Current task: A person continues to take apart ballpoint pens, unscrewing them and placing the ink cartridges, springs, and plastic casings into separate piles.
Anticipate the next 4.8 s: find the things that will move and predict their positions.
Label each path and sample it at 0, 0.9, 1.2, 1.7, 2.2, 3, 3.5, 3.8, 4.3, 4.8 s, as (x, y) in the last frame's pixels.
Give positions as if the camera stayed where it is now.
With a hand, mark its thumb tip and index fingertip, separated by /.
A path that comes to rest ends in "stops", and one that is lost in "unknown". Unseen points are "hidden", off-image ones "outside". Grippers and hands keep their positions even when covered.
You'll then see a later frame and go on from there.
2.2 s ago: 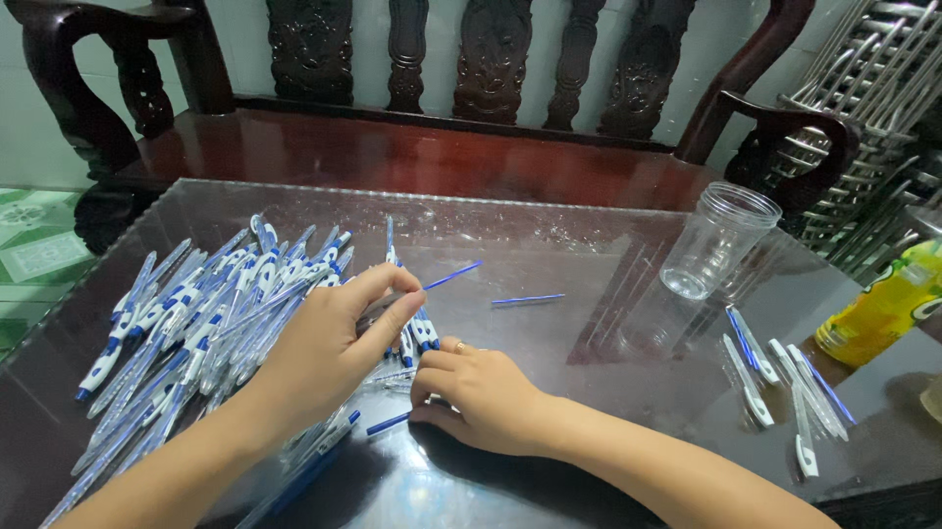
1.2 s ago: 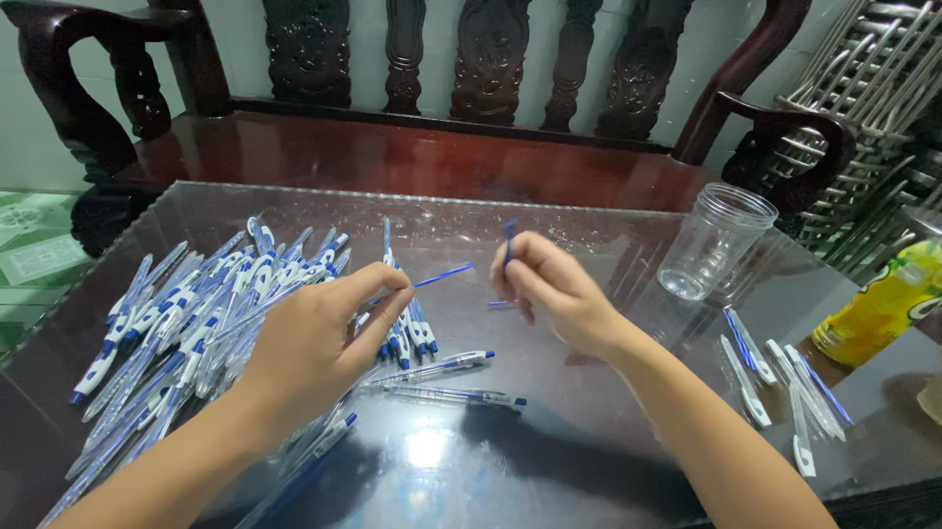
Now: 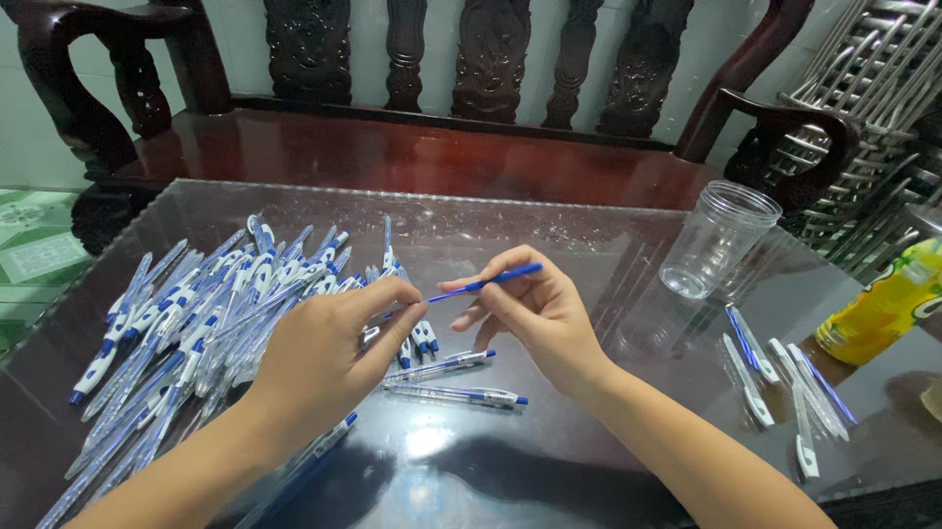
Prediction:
clear pen barrel with white grip: (374, 326) (373, 313) (400, 333) (421, 340) hidden hidden hidden hidden hidden hidden
blue ink cartridge: (446, 295) (426, 292) hidden hidden hidden hidden hidden hidden hidden hidden
blue pen plunger: (505, 276) (466, 278) (440, 324) hidden hidden hidden hidden hidden hidden hidden
clear pen barrel with white grip: (755, 353) (755, 353) (755, 353) (755, 353) (755, 353) (756, 347) (636, 281) (501, 347) (429, 272) (448, 283)
left hand: (420, 313)/(418, 325) (399, 311)/(415, 303) (417, 339)/(430, 286) (409, 361)/(446, 292) (329, 306)/(367, 269) (395, 350)/(401, 328) (429, 358)/(430, 318) (449, 381)/(461, 330) (393, 324)/(395, 302) (387, 321)/(402, 298)
right hand: (485, 288)/(487, 284) (499, 274)/(490, 261) (463, 321)/(450, 316) (452, 338)/(448, 331) (565, 288)/(564, 283) (752, 340)/(762, 346) (614, 285)/(610, 297) (461, 372)/(469, 352) (685, 306)/(684, 299) (731, 386)/(749, 377)

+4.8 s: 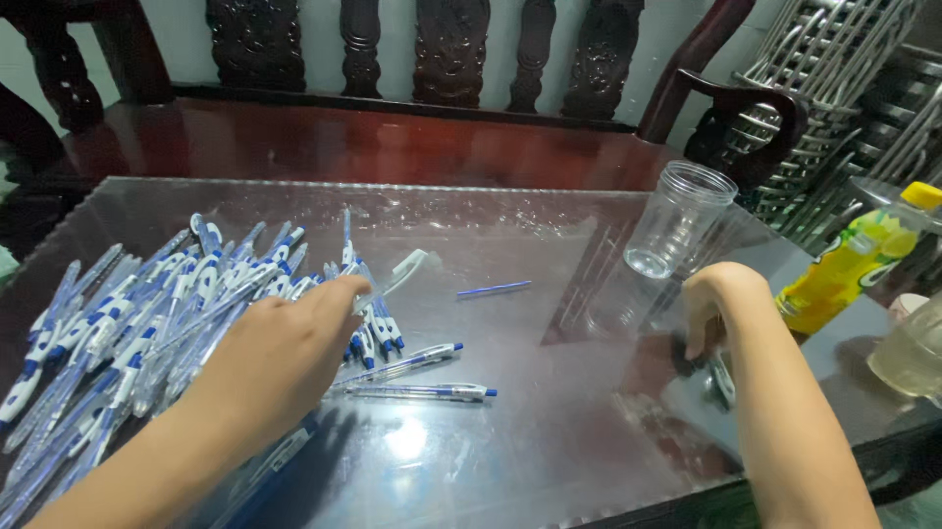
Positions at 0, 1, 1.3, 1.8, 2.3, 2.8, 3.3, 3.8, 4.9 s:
clear pen barrel with white grip: (395, 279) (397, 275) (392, 276) (356, 289) (344, 292) (354, 316) (368, 314) (372, 319) (137, 336)
blue ink cartridge: (495, 289) (495, 289) (495, 289) (495, 289) (495, 289) (452, 291) (443, 239) (439, 250) (245, 271)
left hand: (346, 320)/(361, 294) (357, 305)/(363, 295) (357, 310)/(361, 292) (360, 313)/(361, 298) (356, 308)/(361, 314) (368, 327)/(366, 327) (362, 323)/(368, 304) (366, 323)/(372, 304) (315, 264)/(333, 282)
right hand: (695, 362)/(711, 352) (405, 257)/(412, 254) (402, 271)/(403, 267) (394, 284)/(388, 273) (505, 297)/(496, 302) (491, 291)/(474, 286) (444, 219)/(433, 210) (431, 232)/(424, 224) (284, 506)/(279, 480)

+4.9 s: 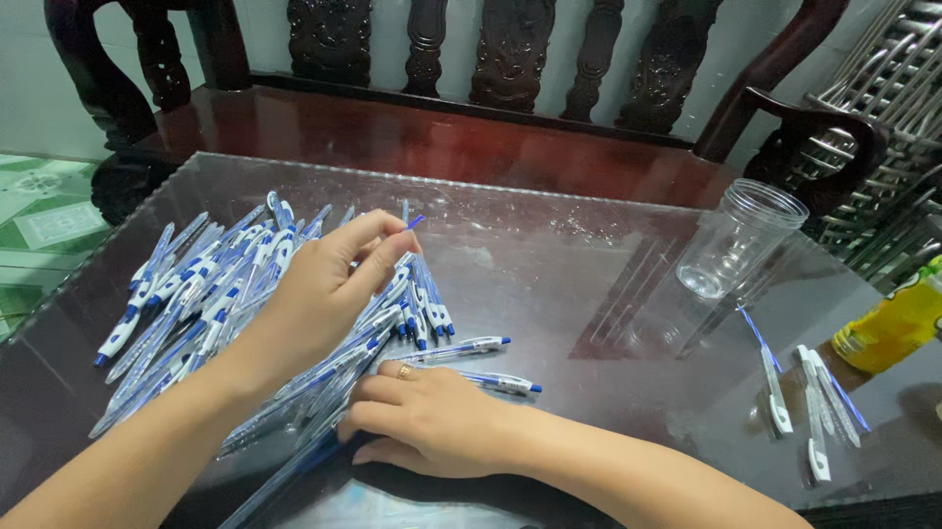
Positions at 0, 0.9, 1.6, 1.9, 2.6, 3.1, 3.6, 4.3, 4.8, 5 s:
clear pen barrel with white grip: (362, 259) hidden hidden hidden hidden (426, 299) (416, 298) hidden hidden hidden
blue ink cartridge: (414, 223) (413, 248) (405, 256) hidden hidden hidden hidden hidden hidden hidden
blue pen plunger: (327, 448) (503, 222) (489, 238) (482, 242) (448, 260) (449, 296) hidden hidden hidden hidden
blue and white ballpoint pen: (450, 350) (450, 350) (450, 350) (450, 350) (450, 350) (450, 350) (450, 350) (441, 350) (424, 341) (409, 345)
blue and white ballpoint pen: (493, 382) (493, 382) (493, 382) (493, 382) (493, 382) (493, 382) (493, 382) (443, 362) (432, 347) (403, 357)
pile of ballpoint pens: (228, 294) (228, 294) (228, 294) (228, 294) (228, 294) (228, 294) (228, 294) (228, 294) (228, 294) (264, 306)
left hand: (406, 240)/(416, 259) (431, 275)/(434, 284) (423, 280)/(442, 291) (423, 278)/(440, 289) (422, 279)/(435, 264) (431, 318)/(455, 242) (421, 312)/(437, 223) (316, 269)/(340, 241) (400, 350)/(378, 273) (358, 451)/(339, 327)
right hand: (354, 458)/(349, 435) (499, 232)/(493, 222) (486, 246)/(473, 239) (484, 247)/(467, 244) (483, 252)/(469, 241) (451, 301)/(454, 291) (446, 297)/(459, 326) (466, 372)/(457, 331) (440, 343)/(422, 278) (417, 356)/(400, 276)

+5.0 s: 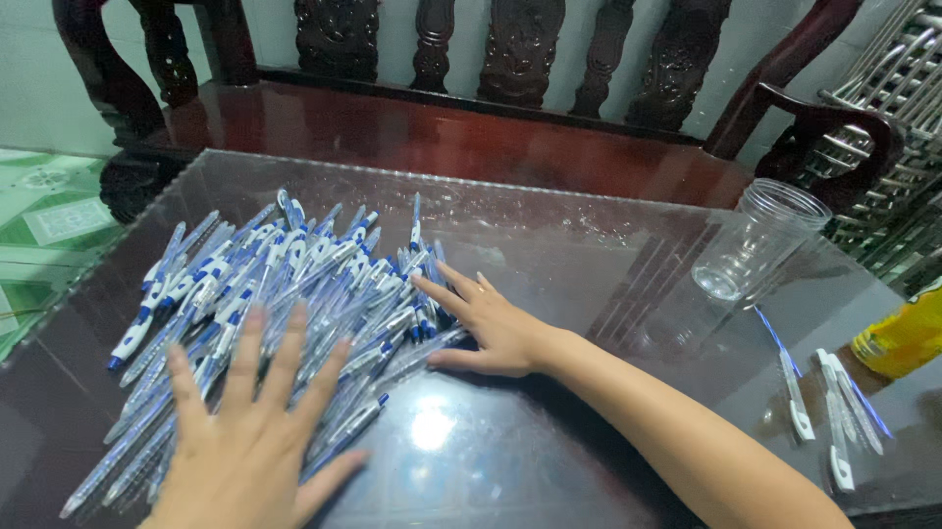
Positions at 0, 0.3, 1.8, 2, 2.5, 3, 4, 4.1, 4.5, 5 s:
pile of ballpoint pens: (272, 306) (273, 306) (296, 275) stops
clear pen barrel with white grip: hidden hidden (521, 286) (566, 290) (524, 339) (556, 326) (568, 343) (578, 337) (576, 362) (571, 346)
blue ink cartridge: hidden hidden hidden hidden hidden hidden (506, 359) (487, 350) (488, 364) (483, 360)
blue pen plunger: hidden hidden hidden hidden hidden (445, 338) (422, 368) stops
left hand: (372, 459)/(354, 332) (347, 412)/(296, 298) (439, 319)/(432, 242) (480, 330)/(475, 324) (466, 345)/(440, 343) (442, 346)/(414, 370) (483, 375)/(453, 374) (450, 356)/(433, 348) (453, 355)/(437, 354) (444, 342)/(441, 338)
right hand: (431, 361)/(413, 277) (416, 354)/(403, 266) (504, 294)/(511, 293) (572, 284)/(584, 285) (527, 343)/(522, 364) (540, 329)/(506, 320) (567, 360)/(547, 353) (572, 355)/(557, 348) (570, 374)/(550, 370) (581, 362)/(567, 344)

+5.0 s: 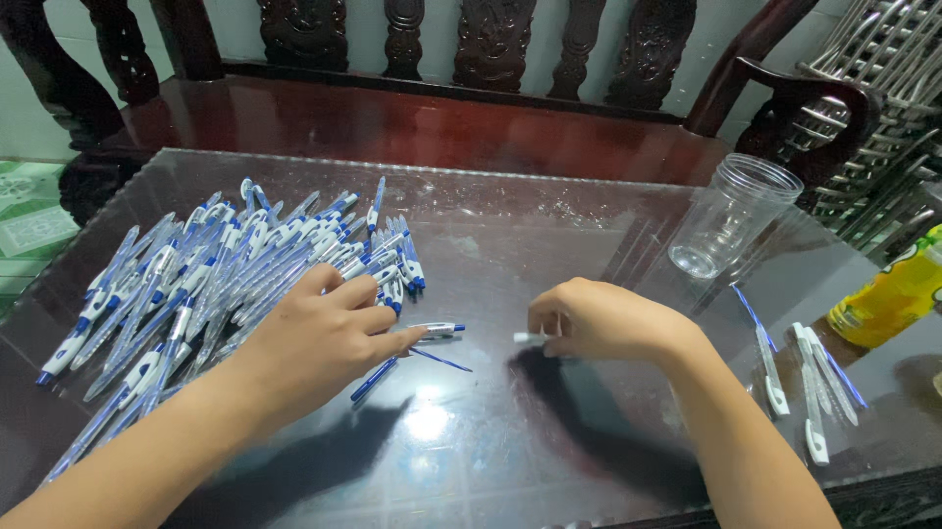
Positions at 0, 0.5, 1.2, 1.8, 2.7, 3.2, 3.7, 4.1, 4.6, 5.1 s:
clear pen barrel with white grip: (536, 339) (542, 321) hidden hidden (604, 365) stops
blue ink cartridge: (440, 360) (469, 346) (438, 333) (454, 327) (472, 319) stops
blue pen plunger: (374, 379) (374, 379) (374, 379) (374, 379) (374, 379) (474, 361) (450, 390) (436, 386) (418, 382) (418, 382)
clear pen barrel with white grip: hidden hidden hidden hidden (299, 499) (477, 460) (537, 284) (545, 301) (462, 330) (501, 294)
blue pen plunger: hidden hidden hidden hidden hidden hidden hidden hidden (434, 337) (429, 306)
left hand: (403, 343)/(401, 339) (438, 356)/(434, 333) (376, 326)/(365, 315) (412, 313)/(411, 324) (422, 305)/(416, 300) (426, 373)/(470, 360) (409, 388)/(452, 384) (396, 374)/(421, 385) (434, 340)/(426, 336) (396, 309)/(390, 340)
right hand: (548, 354)/(535, 337) (496, 339)/(493, 312) (493, 324)/(494, 320) (466, 331)/(456, 319) outside/(317, 513) (519, 446)/(464, 430) (518, 327)/(543, 288) (534, 322)/(560, 313) (477, 333)/(464, 327) (507, 297)/(471, 294)

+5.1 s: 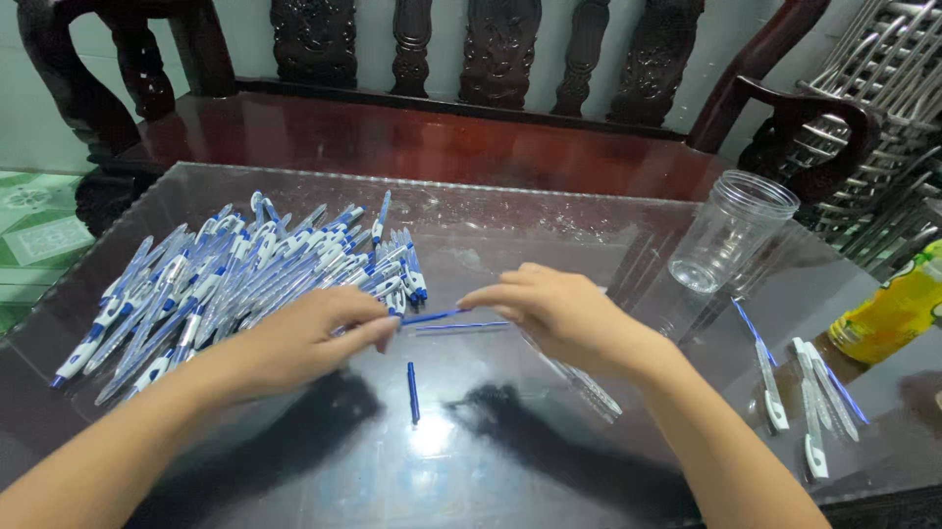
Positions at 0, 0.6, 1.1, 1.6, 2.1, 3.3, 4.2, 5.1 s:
clear pen barrel with white grip: (493, 306) (513, 314) (541, 321) (567, 333) (559, 289) hidden hidden hidden
blue pen plunger: (424, 317) (387, 389) (389, 398) stops
blue and white ballpoint pen: hidden hidden hidden hidden (339, 329) (378, 295) (423, 326) (483, 328)
left hand: (391, 320)/(385, 350) (398, 429)/(347, 409) (384, 327)/(376, 328) (390, 329)/(387, 309) (360, 347)/(343, 335) (371, 313)/(381, 281) (404, 329)/(386, 352) (419, 436)/(373, 391)
right hand: (499, 309)/(464, 305) (504, 316)/(474, 317) (528, 326)/(500, 323) (544, 363)/(529, 355) (577, 300)/(569, 292) (494, 345)/(500, 347) (467, 337)/(418, 316) (497, 332)/(448, 336)

